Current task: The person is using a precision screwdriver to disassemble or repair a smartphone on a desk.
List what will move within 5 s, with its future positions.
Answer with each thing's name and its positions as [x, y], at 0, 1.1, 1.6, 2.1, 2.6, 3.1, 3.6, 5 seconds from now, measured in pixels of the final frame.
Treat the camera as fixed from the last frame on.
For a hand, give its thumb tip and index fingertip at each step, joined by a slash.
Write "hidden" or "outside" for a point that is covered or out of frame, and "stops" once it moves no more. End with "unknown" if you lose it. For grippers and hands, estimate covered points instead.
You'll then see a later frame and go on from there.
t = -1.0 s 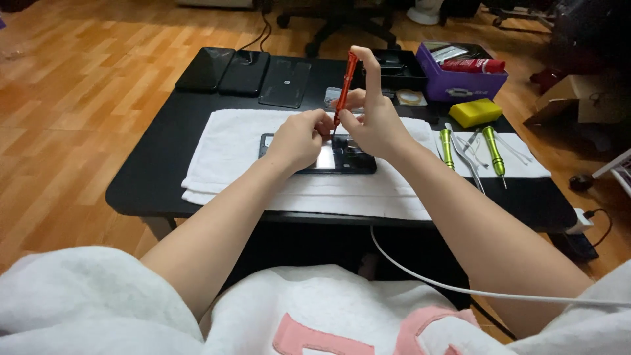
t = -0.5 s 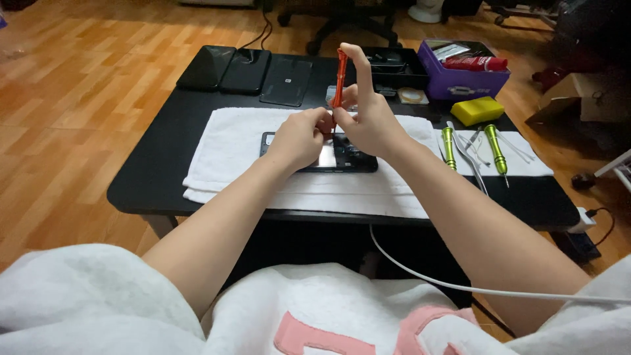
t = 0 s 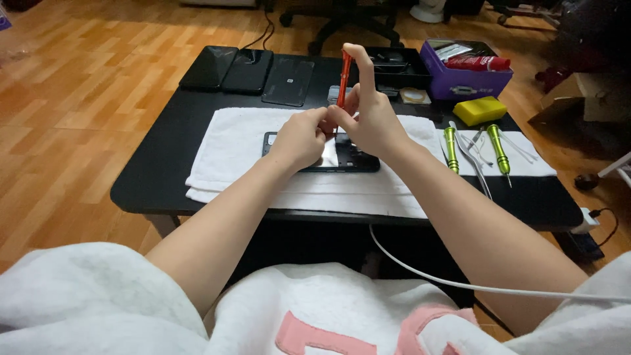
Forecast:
red precision screwdriver: [343, 87] [342, 88] [346, 90] [343, 89] [350, 94] [419, 114] [420, 116] [422, 119]
left hand: [319, 132]/[336, 129] [319, 132]/[339, 125] [320, 132]/[336, 129] [321, 131]/[333, 132] [305, 110]/[329, 98] [325, 110]/[334, 102] [333, 112]/[338, 105] [334, 109]/[340, 107]
right hand: [331, 111]/[347, 49] [333, 113]/[344, 47] [346, 112]/[351, 47] [334, 111]/[346, 49] [342, 115]/[358, 60] [398, 118]/[472, 83] [401, 123]/[469, 81] [405, 120]/[472, 83]

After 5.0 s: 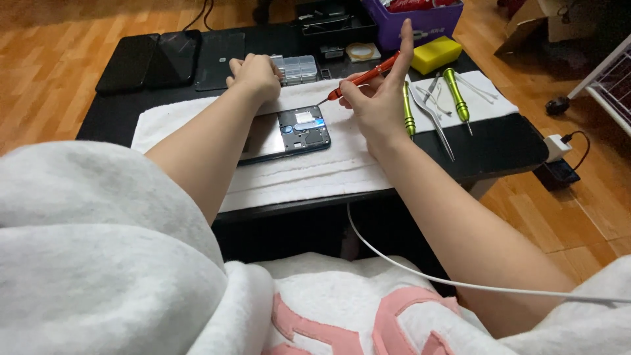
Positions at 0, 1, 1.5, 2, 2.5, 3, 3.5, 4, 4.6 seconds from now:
red precision screwdriver: [363, 78] [362, 77] [362, 72] [361, 72] [361, 67] [279, 57] [229, 64] [223, 64] [217, 59]
left hand: [276, 84]/[282, 80] [273, 79]/[279, 77] [263, 82]/[278, 77] [271, 83]/[280, 78] [234, 59]/[236, 63] [200, 103]/[204, 98] [203, 114]/[198, 105] stops
right hand: [344, 83]/[408, 25] [343, 83]/[405, 24] [345, 74]/[424, 31] [345, 76]/[416, 30] [343, 67]/[345, 73] [261, 54]/[265, 66] [207, 68]/[216, 74] [204, 75]/[207, 79] [201, 70]/[207, 71]

